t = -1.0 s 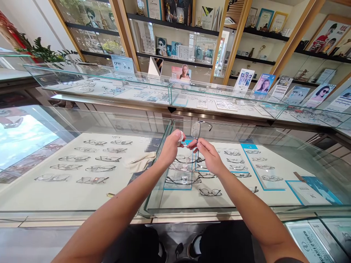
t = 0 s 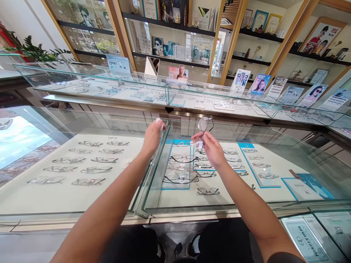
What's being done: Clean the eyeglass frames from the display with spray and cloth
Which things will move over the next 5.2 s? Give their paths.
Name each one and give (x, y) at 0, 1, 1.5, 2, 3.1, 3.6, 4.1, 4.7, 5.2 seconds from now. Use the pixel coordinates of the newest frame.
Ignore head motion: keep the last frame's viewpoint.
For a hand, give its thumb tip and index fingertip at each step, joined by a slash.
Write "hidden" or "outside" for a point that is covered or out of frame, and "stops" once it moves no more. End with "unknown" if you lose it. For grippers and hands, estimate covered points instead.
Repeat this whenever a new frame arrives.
small white spray bottle: (162, 137) (139, 132) stops
black thin-rimmed eyeglasses: (203, 133) (205, 133) (206, 133) (206, 133) (205, 133) (205, 133) (204, 133) (194, 139) (190, 143)
cream cleaning cloth: (127, 165) (127, 165) (127, 165) (135, 161) (148, 156) (148, 155) (159, 135) (180, 134) (185, 136)
right hand: (203, 134)/(196, 138) (204, 134)/(199, 138) (205, 133)/(199, 137) (205, 134)/(199, 137) (204, 135)/(199, 138) (204, 135)/(198, 138) (203, 136)/(197, 141) (194, 143)/(187, 150) (190, 146)/(185, 154)

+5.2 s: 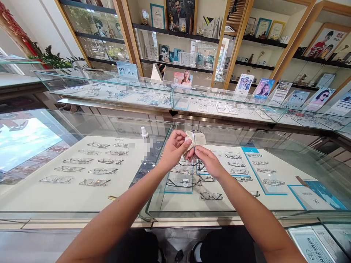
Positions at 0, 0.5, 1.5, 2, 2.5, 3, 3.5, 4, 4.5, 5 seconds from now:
black thin-rimmed eyeglasses: (195, 147) (194, 147) (194, 146) (191, 152) (193, 149) (196, 147) (196, 147) (193, 148) (210, 137) (201, 141)
cream cleaning cloth: (195, 142) (196, 143) (193, 143) (191, 146) (193, 144) (194, 144) (193, 142) (191, 143) (196, 151) (194, 157)
left hand: (192, 140)/(185, 138) (193, 140)/(191, 144) (191, 142)/(193, 142) (188, 136)/(189, 148) (196, 147)/(193, 145) (194, 148)/(194, 141) (192, 145)/(192, 141) (186, 135)/(190, 144) (194, 143)/(199, 149) (198, 146)/(202, 150)
right hand: (195, 150)/(190, 158) (194, 151)/(190, 160) (198, 149)/(193, 156) (191, 154)/(187, 163) (194, 151)/(192, 161) (198, 149)/(194, 157) (198, 149)/(194, 156) (195, 151)/(191, 159) (209, 139)/(204, 143) (200, 145)/(192, 145)

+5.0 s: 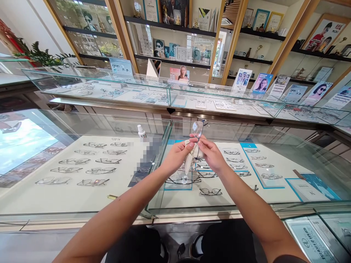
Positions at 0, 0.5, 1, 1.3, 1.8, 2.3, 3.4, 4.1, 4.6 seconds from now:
black thin-rimmed eyeglasses: (198, 138) (199, 139) (199, 139) (197, 139) (201, 137) (202, 138) (198, 138) (201, 137) (217, 126)
cream cleaning cloth: (191, 154) (195, 151) (195, 150) (194, 154) (197, 152) (198, 152) (195, 154) (196, 153) (150, 158)
left hand: (195, 143)/(199, 147) (200, 150)/(201, 145) (202, 152)/(201, 142) (196, 142)/(196, 144) (201, 149)/(201, 144) (198, 147)/(203, 147) (196, 141)/(200, 143) (194, 141)/(197, 147) (156, 141)/(155, 147)
right hand: (198, 142)/(189, 143) (198, 142)/(192, 144) (200, 140)/(194, 142) (195, 143)/(187, 141) (201, 139)/(196, 141) (202, 138)/(199, 141) (198, 140)/(195, 142) (201, 140)/(197, 139) (222, 128)/(219, 134)

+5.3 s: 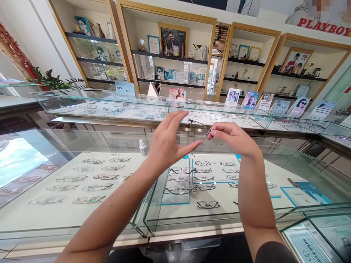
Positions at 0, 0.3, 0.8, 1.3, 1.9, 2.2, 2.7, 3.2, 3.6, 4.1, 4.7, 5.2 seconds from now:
black thin-rimmed eyeglasses: (199, 129) (200, 123) (195, 124) (183, 112) (185, 111) (187, 111) stops
left hand: (201, 141)/(192, 114) (206, 137)/(196, 114) (198, 132)/(187, 117) (179, 118)/(164, 105) (180, 118)/(165, 105) (177, 117)/(164, 103) (180, 118)/(168, 105) (180, 118)/(166, 105) (181, 118)/(167, 106) stops
right hand: (211, 132)/(210, 140) (212, 127)/(210, 136) (206, 127)/(203, 128) (196, 123)/(203, 110) (198, 120)/(205, 111) (201, 119)/(207, 108) (202, 119)/(210, 108) (202, 119)/(208, 110) (201, 120)/(207, 112) (202, 120)/(207, 113) stops

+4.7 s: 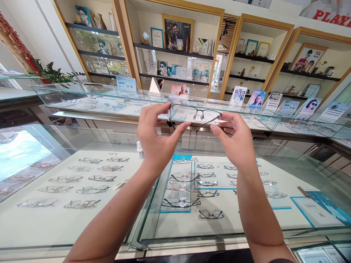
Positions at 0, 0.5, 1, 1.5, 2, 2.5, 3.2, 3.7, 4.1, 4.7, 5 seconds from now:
left hand: (189, 123)/(174, 105) (188, 122)/(173, 106) (187, 123)/(175, 108) (187, 122)/(175, 109) (187, 122)/(175, 109) (188, 123)/(175, 107) (188, 122)/(172, 106) (190, 127)/(168, 108) (186, 121)/(167, 105) (186, 124)/(167, 106) (190, 128)/(162, 109)
right hand: (213, 125)/(219, 116) (213, 125)/(220, 118) (213, 125)/(222, 118) (214, 125)/(224, 117) (214, 125)/(223, 117) (213, 126)/(222, 117) (211, 125)/(219, 115) (209, 127)/(218, 115) (221, 117)/(224, 114) stops

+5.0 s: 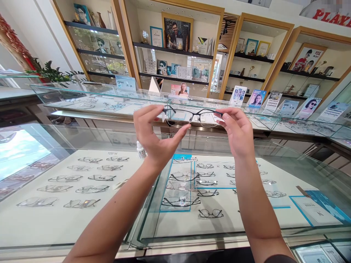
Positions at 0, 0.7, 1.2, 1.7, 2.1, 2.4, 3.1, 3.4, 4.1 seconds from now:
black thin-rimmed eyeglasses: (194, 117) (193, 117) (194, 118) (196, 127) (196, 127) (197, 128) (199, 130) (203, 122) (191, 130)
left hand: (190, 127)/(162, 108) (188, 124)/(172, 108) (188, 125)/(173, 107) (198, 136)/(193, 118) (198, 136)/(193, 117) (199, 137)/(192, 115) (198, 138)/(191, 113) (194, 126)/(191, 130) (189, 130)/(185, 135)
right hand: (223, 115)/(222, 113) (220, 116)/(219, 116) (221, 118)/(218, 117) (206, 132)/(205, 135) (205, 133)/(205, 136) (204, 133)/(203, 135) (201, 134)/(200, 135) (203, 125)/(202, 126) (200, 132)/(197, 134)

